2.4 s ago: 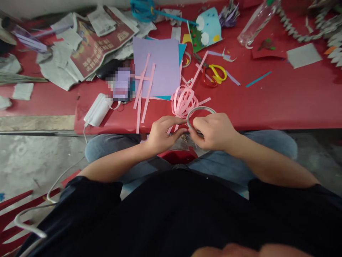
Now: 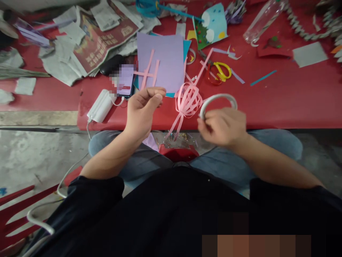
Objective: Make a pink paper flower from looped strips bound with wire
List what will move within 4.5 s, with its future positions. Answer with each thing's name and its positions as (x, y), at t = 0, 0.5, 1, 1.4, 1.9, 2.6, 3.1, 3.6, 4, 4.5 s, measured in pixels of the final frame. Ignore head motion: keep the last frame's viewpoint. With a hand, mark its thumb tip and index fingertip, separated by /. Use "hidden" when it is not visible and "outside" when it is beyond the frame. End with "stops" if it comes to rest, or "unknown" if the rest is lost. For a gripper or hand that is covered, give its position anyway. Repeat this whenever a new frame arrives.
thin white tape roll: (219, 109) (222, 105) (226, 100) stops
left hand: (161, 95)/(162, 100) (175, 112)/(184, 103) (192, 142)/(202, 112) (190, 143)/(198, 113) (189, 149)/(198, 114) (191, 147)/(198, 113) (190, 148)/(198, 113) (191, 151)/(199, 113) (192, 153)/(200, 113) (191, 155)/(199, 115)
right hand: (199, 120)/(207, 126) (211, 100)/(213, 100) (200, 121)/(209, 129) (199, 120)/(207, 126) (199, 121)/(204, 126) (198, 119)/(206, 126) (202, 119)/(209, 126) (201, 120)/(208, 126) (202, 120)/(216, 130) (201, 120)/(214, 129)

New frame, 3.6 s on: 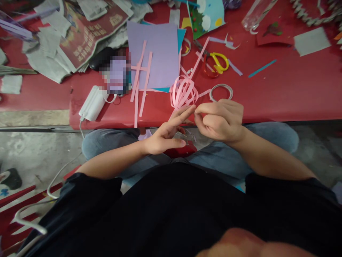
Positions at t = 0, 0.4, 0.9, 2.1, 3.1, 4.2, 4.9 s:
pink looped paper flower: (184, 93) (184, 93) (184, 93) (184, 93) (184, 93) (184, 93) (191, 57)
left hand: (186, 148)/(194, 108) (187, 150)/(194, 108) (186, 152)/(194, 110) (188, 153)/(195, 109) (190, 149)/(197, 109) (169, 112)/(166, 98) (168, 109)/(161, 84)
right hand: (196, 116)/(204, 121) (197, 115)/(212, 126) (196, 116)/(209, 124) (198, 114)/(210, 105) (195, 114)/(214, 101) (196, 115)/(199, 113) (210, 49)/(205, 45)

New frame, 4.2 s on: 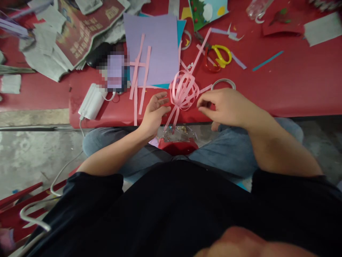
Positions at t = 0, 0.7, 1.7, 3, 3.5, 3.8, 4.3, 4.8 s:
pink looped paper flower: (184, 89) (191, 50) (180, 51) (159, 74) (168, 66) (172, 60) (170, 63) (174, 61)
left hand: (169, 109)/(166, 95) (167, 106)/(159, 80) (170, 132)/(147, 105) unknown
right hand: (197, 112)/(200, 110) (211, 41)/(206, 36) (189, 110)/(186, 108) (180, 119)/(180, 119) (182, 119)/(182, 118) (185, 117)/(183, 117) (182, 120)/(181, 119) (182, 121)/(180, 120)

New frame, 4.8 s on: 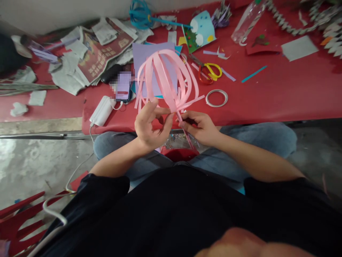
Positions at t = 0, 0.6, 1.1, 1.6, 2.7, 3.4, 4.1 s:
pink looped paper flower: (168, 79) (168, 79) (167, 79) (166, 82) (176, 92) stops
left hand: (172, 117)/(152, 101) (172, 119)/(161, 107) (170, 119)/(170, 113) (169, 122)/(161, 109) (173, 110)/(173, 96) (176, 115)/(178, 102) (179, 116)/(172, 98)
right hand: (179, 124)/(178, 124) (179, 124)/(178, 125) (178, 126)/(178, 126) (179, 128)/(178, 127) (187, 100)/(186, 100) (177, 105)/(177, 104) (179, 114)/(182, 115)

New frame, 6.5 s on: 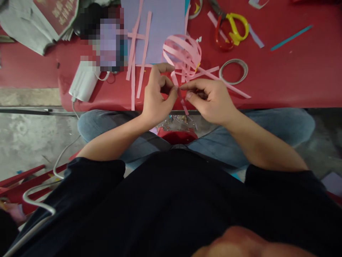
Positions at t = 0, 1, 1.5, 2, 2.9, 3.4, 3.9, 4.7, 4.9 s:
pink looped paper flower: (182, 56) (183, 55) (182, 55) (180, 55) (166, 31) (157, 39) (158, 41) (159, 37) (160, 38)
left hand: (180, 86)/(174, 73) (181, 86)/(177, 70) (177, 77)/(173, 76) (171, 76)/(166, 70) (158, 69)/(142, 34) (161, 74)/(149, 35) (168, 73)/(156, 35) (174, 80)/(170, 67) (173, 77)/(168, 64)
right hand: (182, 95)/(179, 90) (184, 104)/(176, 88) (180, 104)/(176, 85) (193, 88)/(190, 78) (189, 78)/(192, 89) (186, 83)/(187, 91) (184, 87)/(185, 91) (182, 89)/(184, 94) (182, 89)/(185, 96)

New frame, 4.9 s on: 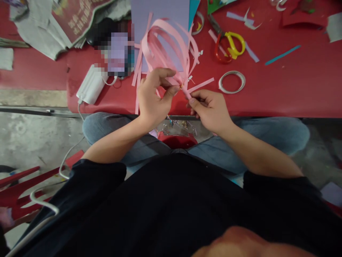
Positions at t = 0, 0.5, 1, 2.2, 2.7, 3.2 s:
pink looped paper flower: (168, 51) (170, 51) (170, 50) (172, 52) (180, 47) (185, 38)
right hand: (186, 97)/(188, 102) (186, 97)/(188, 103) (186, 97)/(187, 103) (184, 103)/(186, 105) (191, 94)/(189, 102) (196, 94)/(191, 103)

